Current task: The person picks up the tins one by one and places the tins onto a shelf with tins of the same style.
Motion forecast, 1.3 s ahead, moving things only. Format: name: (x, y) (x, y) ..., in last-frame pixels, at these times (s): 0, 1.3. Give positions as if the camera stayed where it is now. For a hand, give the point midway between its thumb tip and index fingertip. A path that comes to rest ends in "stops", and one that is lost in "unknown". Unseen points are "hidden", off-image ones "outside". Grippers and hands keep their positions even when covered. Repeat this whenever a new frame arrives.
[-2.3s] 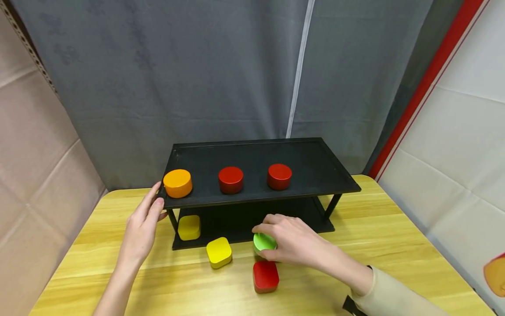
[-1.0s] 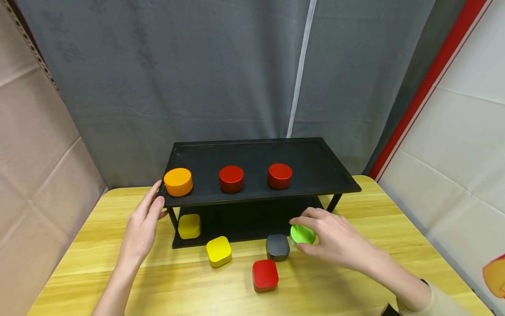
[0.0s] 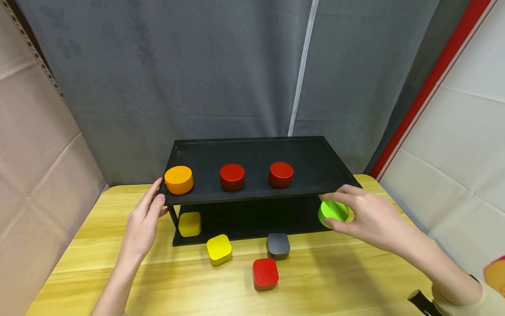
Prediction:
green round tin: (333, 213) (334, 174)
right hand: (326, 214) (329, 171)

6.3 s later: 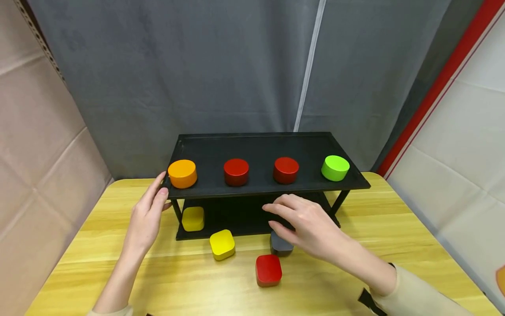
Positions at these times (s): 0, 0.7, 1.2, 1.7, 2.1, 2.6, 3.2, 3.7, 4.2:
yellow square tin: (223, 245) (223, 245) (223, 245) (223, 245) (221, 245) (221, 246) (223, 244) (229, 236) (234, 226)
right hand: (266, 219) (243, 231) (230, 235) (221, 240) (214, 244) (213, 252) (214, 249) (220, 240) (227, 229)

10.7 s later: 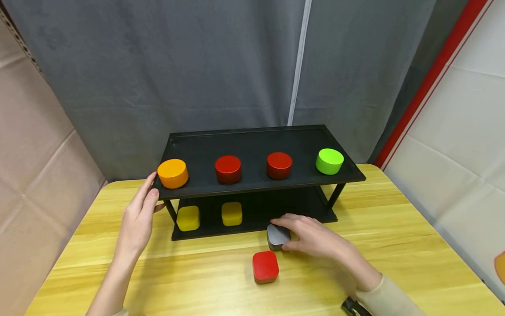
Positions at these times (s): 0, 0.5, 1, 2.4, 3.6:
dark gray square tin: (279, 237) (280, 230) (281, 223) (281, 209) (279, 210)
right hand: (276, 237) (278, 231) (278, 224) (278, 209) (277, 207)

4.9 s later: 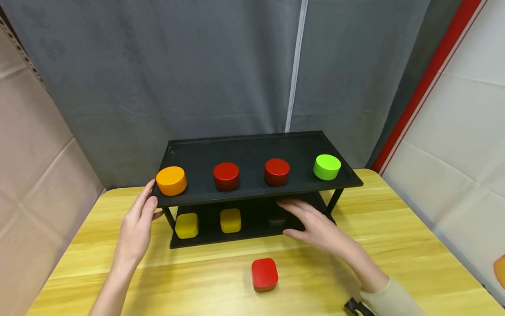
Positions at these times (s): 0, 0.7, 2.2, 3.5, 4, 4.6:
red square tin: (264, 274) (264, 274) (264, 274) (266, 276) (271, 271) (286, 258)
right hand: (281, 220) (274, 232) (254, 275) (257, 283) (263, 278) (279, 263)

